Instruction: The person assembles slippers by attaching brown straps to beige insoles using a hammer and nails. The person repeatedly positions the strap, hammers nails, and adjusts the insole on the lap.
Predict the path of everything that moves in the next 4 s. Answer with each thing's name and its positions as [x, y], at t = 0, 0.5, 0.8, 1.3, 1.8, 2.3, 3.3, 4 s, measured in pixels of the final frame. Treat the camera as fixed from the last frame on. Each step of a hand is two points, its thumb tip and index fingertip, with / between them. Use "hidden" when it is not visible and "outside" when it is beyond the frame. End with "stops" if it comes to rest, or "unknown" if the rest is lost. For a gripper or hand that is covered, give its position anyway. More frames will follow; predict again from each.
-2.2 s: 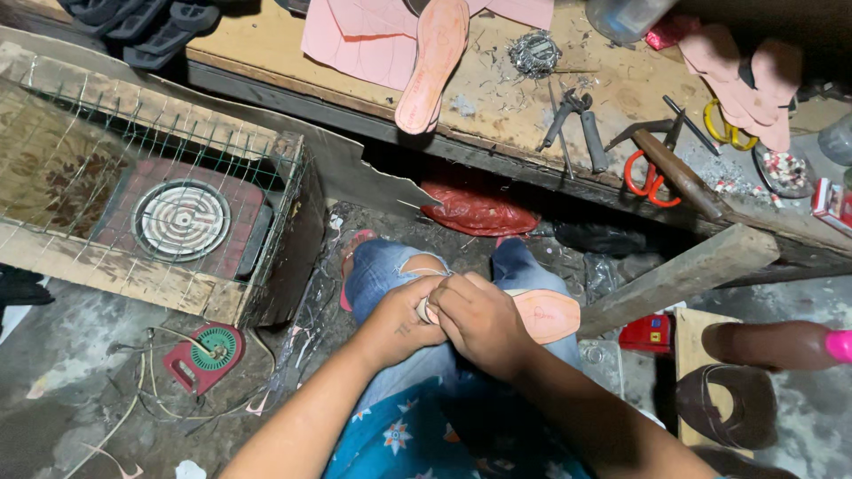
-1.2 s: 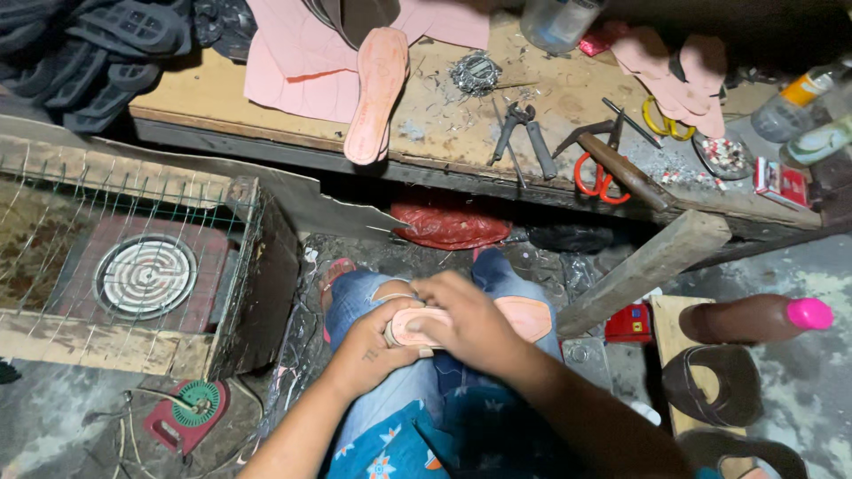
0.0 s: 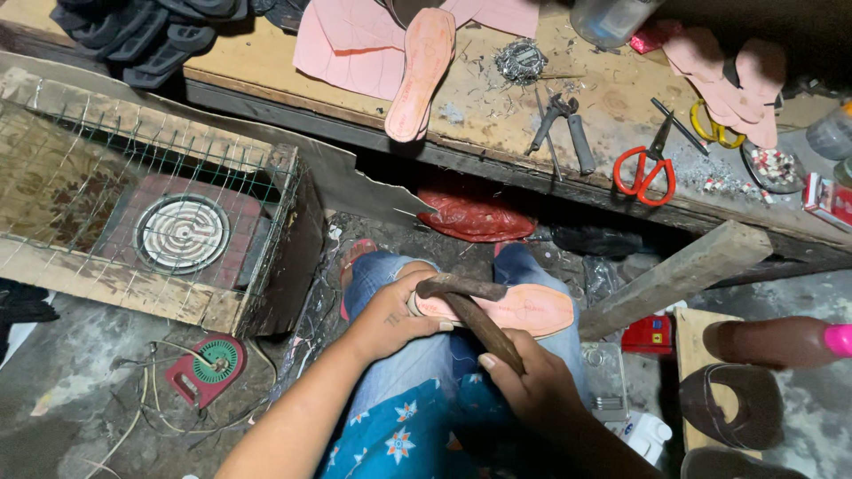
wooden shoe last with pink insole: [493, 309] [488, 308] [493, 309] [487, 306] [488, 304] [484, 301] [438, 350] [424, 354]
wooden-handled hammer: [479, 323] [523, 339] [478, 330] [509, 324] [485, 323] [591, 235] [666, 180] [666, 180]
left hand: [441, 328]/[450, 286] [441, 327]/[440, 284] [439, 328]/[448, 287] [440, 324]/[444, 286] [434, 324]/[441, 280] [436, 321]/[424, 284] [423, 349]/[465, 323] [394, 286]/[429, 273]
right hand: [490, 364]/[497, 340] [506, 374]/[507, 351] [492, 368]/[493, 350] [494, 362]/[492, 361] [484, 360]/[489, 339] [585, 279]/[605, 247] [459, 311]/[456, 269] [439, 315]/[438, 264]

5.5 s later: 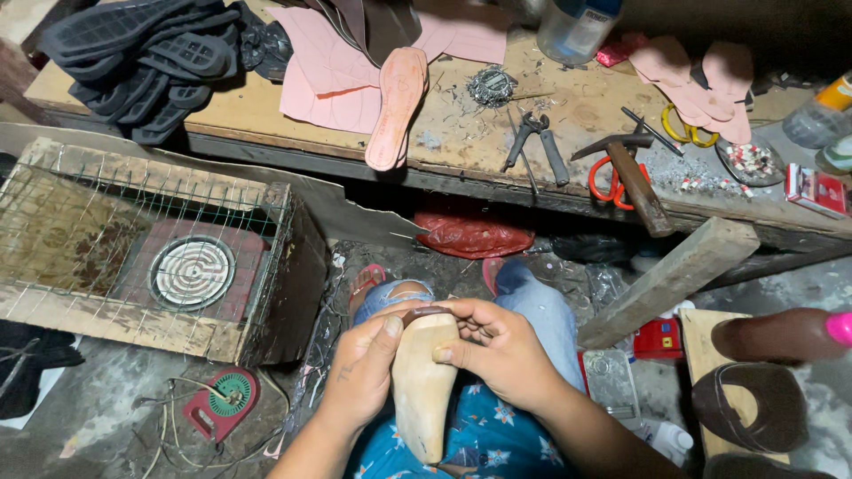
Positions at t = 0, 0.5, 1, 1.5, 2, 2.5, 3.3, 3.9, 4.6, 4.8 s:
wooden shoe last with pink insole: [425, 382] [431, 384] [472, 371] [462, 324] [467, 329] [474, 330] [473, 330] [475, 329] [466, 330] [465, 330]
left hand: [395, 321]/[431, 313] [412, 329]/[439, 315] [475, 390]/[469, 319] [482, 357]/[495, 304] [512, 373]/[519, 341] [514, 370]/[524, 338] [510, 363]/[522, 333] [510, 363]/[522, 333] [522, 351]/[521, 333] [521, 352]/[523, 333]
right hand: [442, 354]/[433, 311] [448, 356]/[444, 318] [537, 366]/[529, 329] [536, 361]/[538, 335] [543, 364]/[541, 337] [475, 152]/[476, 137] [493, 134]/[494, 133] [464, 134]/[466, 137] [549, 325]/[547, 316] [538, 337]/[540, 330]

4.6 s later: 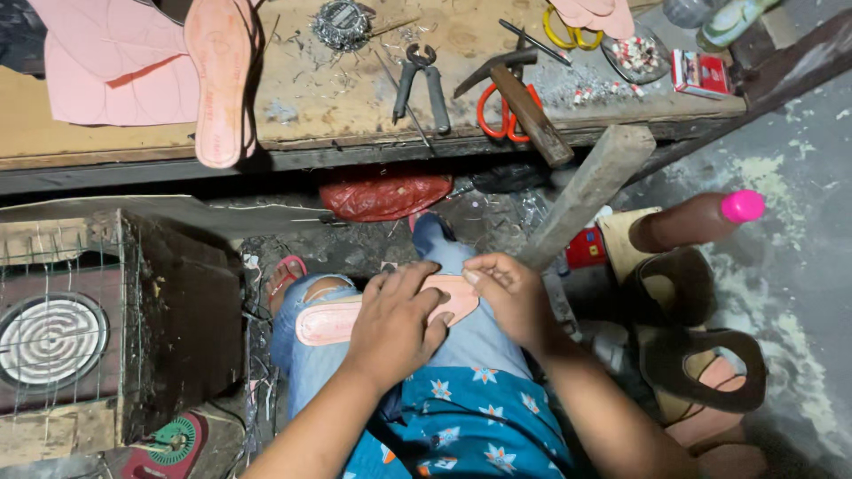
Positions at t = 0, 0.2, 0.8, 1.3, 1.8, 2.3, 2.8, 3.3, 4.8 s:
wooden-handled hammer: [526, 109] [526, 109] [526, 109] [526, 109] [526, 109] [517, 105] [522, 315] [515, 348] [522, 357]
left hand: [445, 320]/[440, 302] [445, 322]/[442, 302] [445, 323]/[443, 302] [448, 318]/[448, 303] [449, 309]/[450, 304] [450, 308]/[451, 305] [454, 308]/[448, 304] [449, 307]/[444, 301] [451, 340]/[441, 300]
right hand: [472, 278]/[468, 269] [465, 293]/[465, 284] [461, 300]/[464, 292] [464, 316]/[458, 305] [471, 319]/[458, 301] [510, 141]/[540, 123] [516, 340]/[516, 313] [509, 369]/[515, 333] [504, 369]/[516, 333]

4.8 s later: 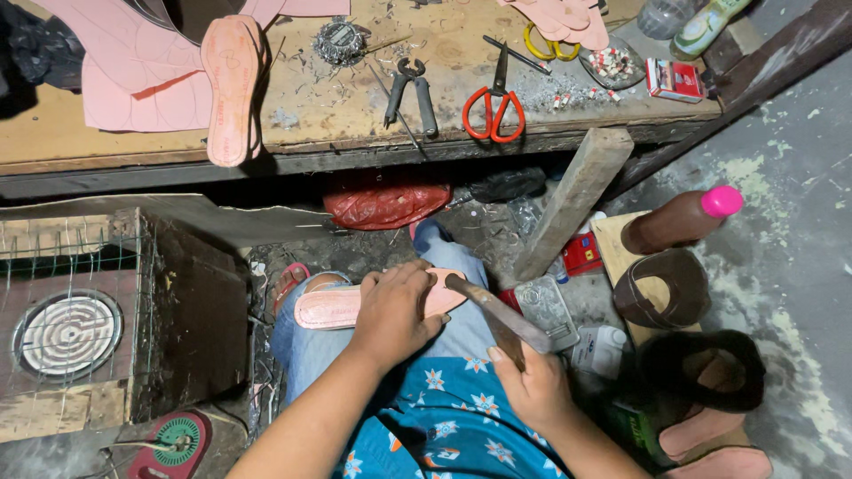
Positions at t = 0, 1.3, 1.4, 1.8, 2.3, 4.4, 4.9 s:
wooden shoe last with pink insole: [381, 299] [380, 303] [378, 300] [304, 339] [273, 359] [380, 311] hidden
wooden-handled hammer: [506, 335] [510, 290] [513, 244] [503, 114] [496, 105] [503, 114] [503, 114]
left hand: [440, 323]/[430, 285] [443, 331]/[428, 279] [434, 336]/[430, 271] [305, 305]/[357, 242] [267, 339]/[337, 272] [371, 425]/[400, 408] outside/[178, 1]
right hand: [491, 351]/[503, 317] [500, 314]/[517, 282] [511, 279]/[527, 240] [507, 144]/[521, 113] [503, 129]/[516, 97] [457, 288]/[466, 272] [445, 261]/[452, 242]

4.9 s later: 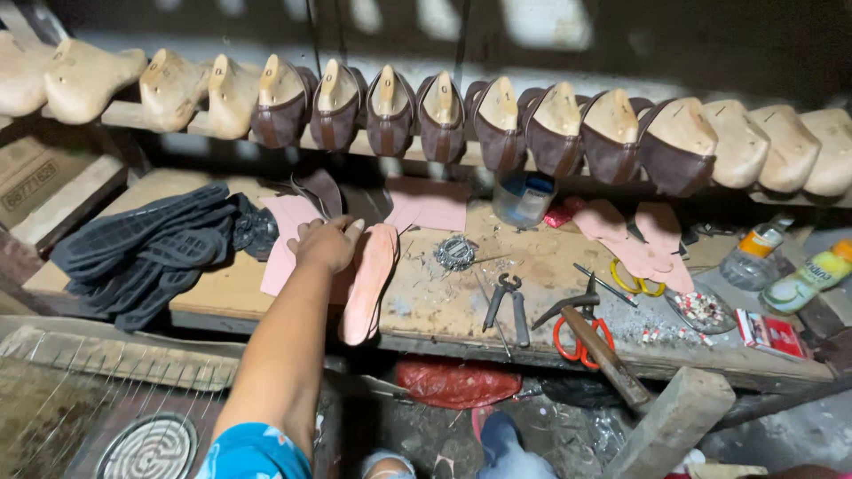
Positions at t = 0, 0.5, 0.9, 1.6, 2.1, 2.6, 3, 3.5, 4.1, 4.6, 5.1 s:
brown leather shoe upper: hidden [313, 204] [318, 204] [294, 204] [308, 265] [401, 357] [393, 388] [390, 387] [423, 411] stops
stack of brown leather uppers: [343, 200] [338, 205] [332, 211] [319, 236] [303, 235] stops
stack of pink insoles: [370, 282] [370, 282] [370, 282] [403, 272] stops
left hand: [364, 223]/[353, 219] [327, 208]/[293, 181] [338, 239]/[294, 210] [293, 235]/[272, 204] [283, 286]/[282, 279] [356, 415]/[350, 374] [353, 455]/[296, 404] [349, 445]/[297, 396] [330, 400]/[355, 401] [323, 403]/[349, 400] [320, 413]/[353, 413]

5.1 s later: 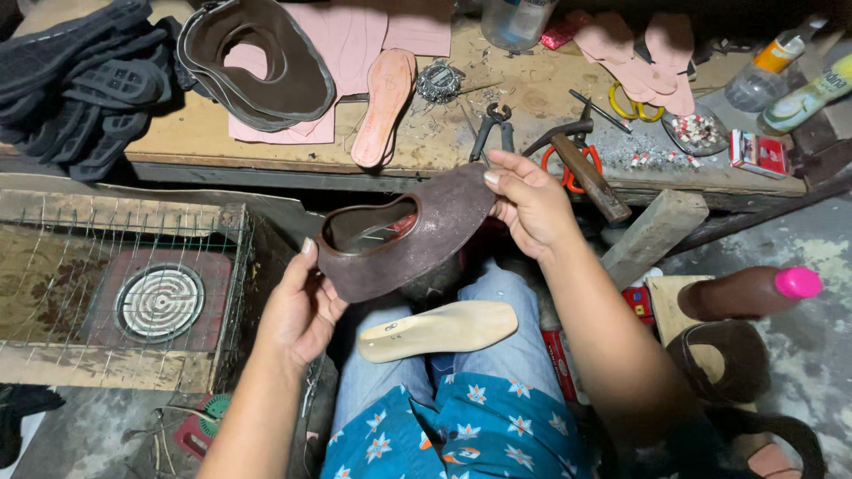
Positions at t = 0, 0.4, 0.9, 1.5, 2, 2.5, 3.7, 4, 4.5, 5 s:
brown leather shoe upper: [407, 234] [413, 228] [393, 223] [161, 269] [19, 478] [136, 306] stops
left hand: [308, 244]/[342, 245] [331, 274]/[378, 277] [319, 280]/[357, 274] [112, 362]/[135, 339] outside [106, 363]/[138, 346] [101, 355]/[135, 340] [99, 354]/[127, 334] [102, 353]/[128, 327] [100, 350]/[134, 323]
right hand: [495, 177]/[490, 156] [465, 133]/[459, 107] [440, 131]/[433, 103] [314, 196]/[300, 172] [366, 280]/[355, 262] [366, 305]/[359, 286] stops

